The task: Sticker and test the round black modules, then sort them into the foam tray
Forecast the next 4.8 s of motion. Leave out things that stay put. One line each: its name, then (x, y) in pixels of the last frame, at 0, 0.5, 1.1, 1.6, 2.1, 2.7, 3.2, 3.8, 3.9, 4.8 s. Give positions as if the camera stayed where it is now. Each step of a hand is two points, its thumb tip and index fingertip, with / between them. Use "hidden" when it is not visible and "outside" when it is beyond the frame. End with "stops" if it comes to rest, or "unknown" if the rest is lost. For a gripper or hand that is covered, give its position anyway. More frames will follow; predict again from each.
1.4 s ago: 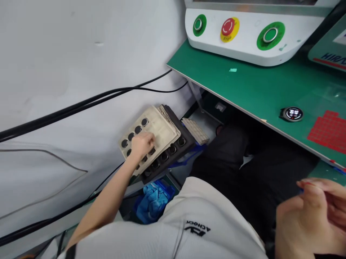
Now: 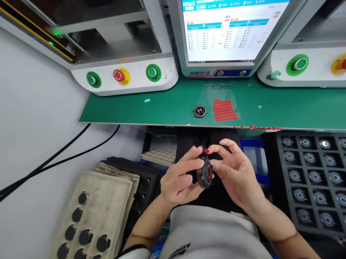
round black module: (204, 171) (226, 164) (222, 166) (222, 168) (221, 169) (210, 153) (204, 160) (206, 164) (205, 162) (218, 159)
small red sticker: (207, 151) (231, 147) (243, 159) (227, 179) (226, 179) (205, 157) (202, 166) hidden hidden hidden
left hand: (209, 180)/(186, 181) (204, 157)/(213, 159) (226, 192)/(219, 147) (228, 187)/(221, 154) (225, 185)/(222, 156) (211, 173)/(212, 143) (201, 156)/(209, 162) (211, 167)/(217, 167) (212, 165)/(217, 165) (224, 168)/(230, 155)
right hand: (212, 165)/(221, 146) (228, 165)/(246, 139) (235, 167)/(253, 152) (224, 181)/(245, 172) (220, 185)/(242, 173) (229, 156)/(233, 158) (241, 144)/(241, 154) (217, 165)/(214, 157) (216, 164)/(214, 155) (221, 158)/(219, 156)

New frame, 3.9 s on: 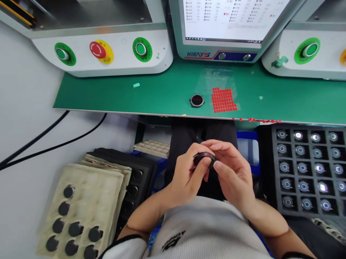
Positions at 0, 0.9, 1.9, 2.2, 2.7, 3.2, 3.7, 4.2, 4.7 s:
round black module: (205, 160) (220, 158) (215, 154) (202, 164) (206, 164) (219, 154) (257, 89) (260, 99) (259, 111)
round black module: (197, 101) (197, 101) (197, 101) (197, 101) (197, 101) (197, 101) (197, 99) (208, 93) (213, 102)
left hand: (210, 161)/(215, 160) (224, 164)/(231, 151) (217, 157)/(223, 152) (200, 149)/(209, 161) (204, 145)/(212, 162) (226, 132)/(225, 153) (204, 106)/(200, 96) (212, 82)/(214, 86) (232, 102)/(231, 77)
right hand: (215, 161)/(213, 150) (221, 153)/(218, 151) (220, 147)/(214, 149) (201, 187)/(226, 153) (206, 184)/(223, 153) (216, 175)/(248, 155) (252, 95)/(264, 87) (257, 102)/(262, 93) (255, 124)/(279, 97)

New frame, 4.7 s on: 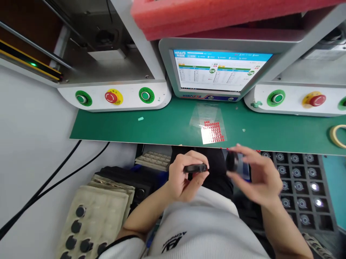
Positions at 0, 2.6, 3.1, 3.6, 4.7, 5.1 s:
round black module: (232, 161) (221, 120) stops
round black module: (196, 168) (200, 122) (200, 122) (200, 122) (200, 122) (206, 128)
round black module: (105, 37) hidden hidden hidden (161, 129) (161, 129)
round black module: hidden hidden (265, 121) hidden (251, 134) (251, 134)
right hand: (230, 170)/(241, 159) (337, 15)/(339, 14) (257, 124)/(264, 118) (238, 137)/(242, 130) (231, 147)/(228, 144) (219, 126)/(220, 116)

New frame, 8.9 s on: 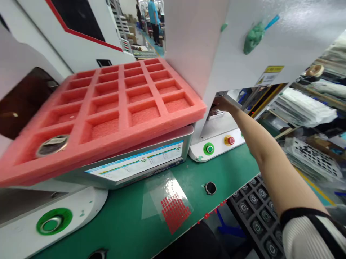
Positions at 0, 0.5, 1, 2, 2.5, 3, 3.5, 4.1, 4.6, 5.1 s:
round black module: (97, 255) (97, 255) (97, 255) outside outside outside outside outside outside (138, 240)

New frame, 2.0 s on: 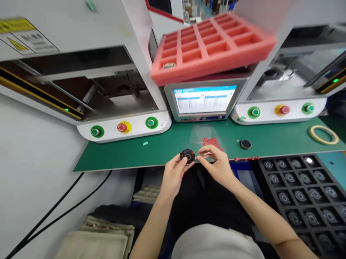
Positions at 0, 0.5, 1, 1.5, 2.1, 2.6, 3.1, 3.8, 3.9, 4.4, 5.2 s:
round black module: (188, 156) (205, 187) (211, 198) (208, 194) (185, 171) (198, 168) (186, 150) stops
round black module: (245, 144) (245, 144) (245, 144) (245, 144) (245, 144) (245, 144) (247, 145) (242, 173) (230, 179) (217, 192) (217, 193)
small red sticker: (192, 153) (199, 164) (207, 178) (217, 195) (210, 197) (190, 178) (178, 168) (192, 185) (199, 200) (200, 229) (195, 227)
small red sticker: hidden hidden hidden hidden hidden hidden hidden (243, 169) (231, 176) (228, 182) (225, 193)
left hand: (188, 157)/(189, 154) (204, 191)/(208, 183) (210, 201)/(214, 193) (207, 197)/(212, 189) (188, 174)/(185, 168) (196, 174)/(198, 166) (186, 150)/(181, 146) (203, 157)/(202, 156) (222, 175)/(226, 172) (220, 193)/(220, 188) (219, 196)/(221, 190)
right hand: (197, 157)/(198, 153) (215, 190)/(220, 192) (221, 200)/(232, 206) (219, 197)/(227, 202) (213, 197)/(219, 208) (197, 217)/(204, 198) (244, 145)/(253, 141) (249, 184)/(245, 163) (235, 193)/(235, 170) (228, 196)/(235, 195) (226, 197)/(233, 202)

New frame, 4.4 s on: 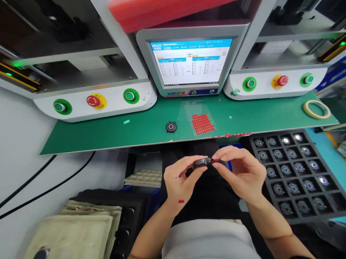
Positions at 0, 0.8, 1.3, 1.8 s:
small red sticker: (181, 201) (174, 200) (170, 197) (179, 198)
small red sticker: (216, 152) (210, 163) stops
right hand: (214, 166)/(221, 163) (212, 168)/(219, 170) (214, 168)/(222, 179) (211, 163)/(220, 164)

